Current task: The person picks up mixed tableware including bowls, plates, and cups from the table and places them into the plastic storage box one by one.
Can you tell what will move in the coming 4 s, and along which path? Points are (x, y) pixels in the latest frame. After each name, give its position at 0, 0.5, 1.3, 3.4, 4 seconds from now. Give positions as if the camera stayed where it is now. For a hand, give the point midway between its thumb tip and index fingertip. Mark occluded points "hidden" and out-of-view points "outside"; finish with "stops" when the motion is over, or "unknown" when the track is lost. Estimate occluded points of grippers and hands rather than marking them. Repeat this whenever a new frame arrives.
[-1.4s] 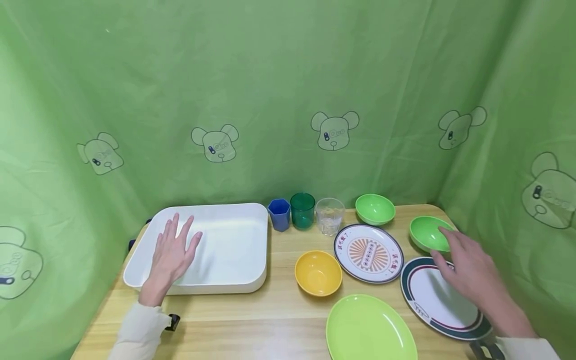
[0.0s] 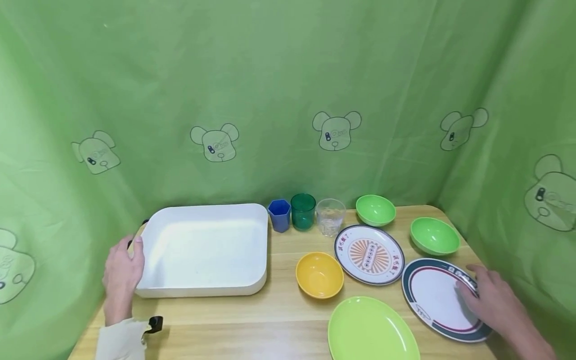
white plate with dark green rim and red ring: (446, 299) (446, 299) (447, 298) hidden (420, 255)
left hand: (150, 234) (151, 238) (147, 252) stops
right hand: (474, 270) (479, 275) (486, 283) unknown

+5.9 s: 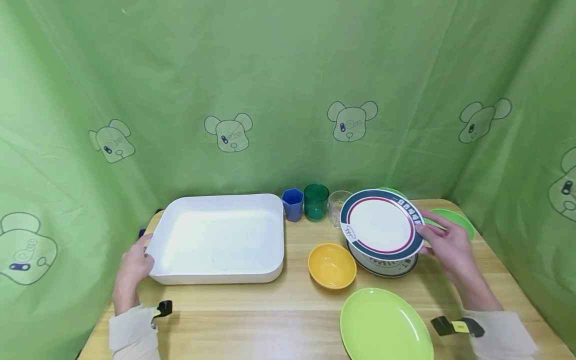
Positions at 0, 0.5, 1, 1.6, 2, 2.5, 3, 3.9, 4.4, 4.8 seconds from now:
white plate with dark green rim and red ring: (382, 225) (370, 220) (355, 216) (329, 216) (319, 216) (308, 217) (301, 216) (286, 220) (279, 221) (275, 223)
left hand: (165, 244) (165, 244) (166, 244) (165, 244) (165, 244) (166, 244) (166, 243) (168, 239) (179, 231) (198, 223)
right hand: (429, 217) (418, 213) (404, 209) (377, 207) (367, 206) (355, 205) (348, 205) (332, 207) (325, 208) (321, 210)

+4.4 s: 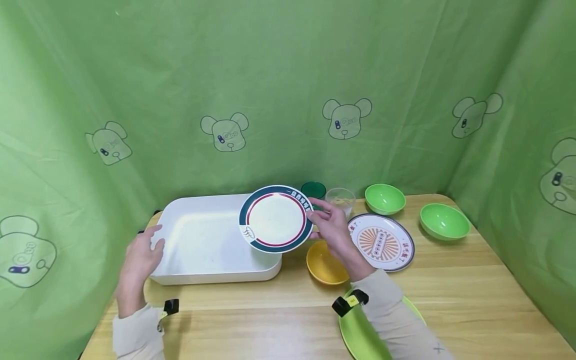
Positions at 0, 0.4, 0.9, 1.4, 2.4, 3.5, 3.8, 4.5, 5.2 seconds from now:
white plate with dark green rim and red ring: (276, 219) (273, 221) (267, 221) (259, 223) (256, 224) (242, 223) (232, 222) (216, 223) (207, 225)
left hand: (178, 231) (196, 223) (211, 217) (224, 218) (240, 220) (227, 222) (217, 221) (203, 222) (195, 225)
right hand: (322, 205) (318, 207) (313, 208) (306, 211) (303, 213) (304, 214) (314, 217) (345, 220) (375, 221)

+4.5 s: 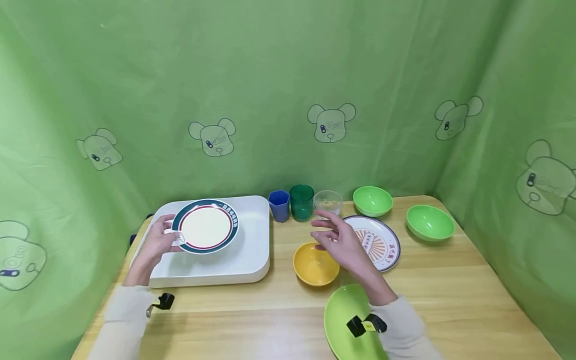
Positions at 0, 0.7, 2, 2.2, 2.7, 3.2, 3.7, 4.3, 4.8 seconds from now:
white plate with dark green rim and red ring: (205, 226) (197, 228) (190, 234) (190, 234) stops
left hand: (192, 225) (185, 228) (179, 231) (179, 232) (178, 231) (178, 231) (178, 233) (180, 234) (179, 229)
right hand: (329, 222) (359, 223) (393, 228) (399, 228) (405, 231) (406, 235) (405, 235) (407, 238) (407, 241)

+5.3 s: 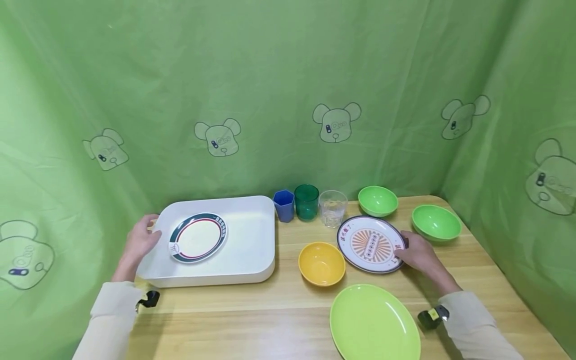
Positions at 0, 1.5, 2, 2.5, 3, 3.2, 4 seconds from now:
white plate with orange sunburst pattern: (372, 244) (378, 245) (380, 240) (375, 233) (367, 232) (363, 232) (344, 231)
left hand: (175, 223) (166, 236) stops
right hand: (412, 241) (423, 238) (425, 234) (421, 226) (411, 220) (407, 219) (387, 217)

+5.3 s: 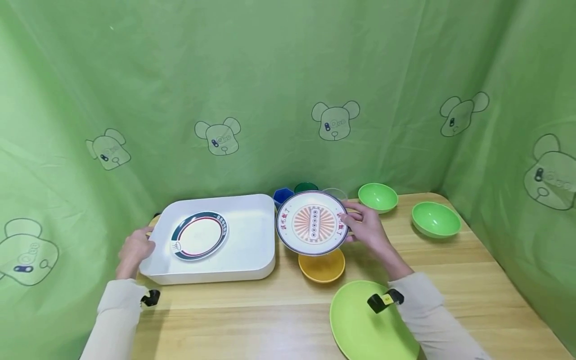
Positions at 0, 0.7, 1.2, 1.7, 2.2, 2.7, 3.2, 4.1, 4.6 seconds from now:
white plate with orange sunburst pattern: (313, 223) (298, 223) (290, 224) (281, 226) (272, 225) (265, 228) (260, 226) (256, 226) (252, 227)
left hand: (167, 236) (167, 236) (167, 235) (167, 235) (167, 236) (167, 235) (167, 234) (172, 225) (194, 219)
right hand: (355, 208) (341, 208) (334, 208) (324, 211) (316, 211) (309, 213) (305, 214) (299, 214) (296, 214)

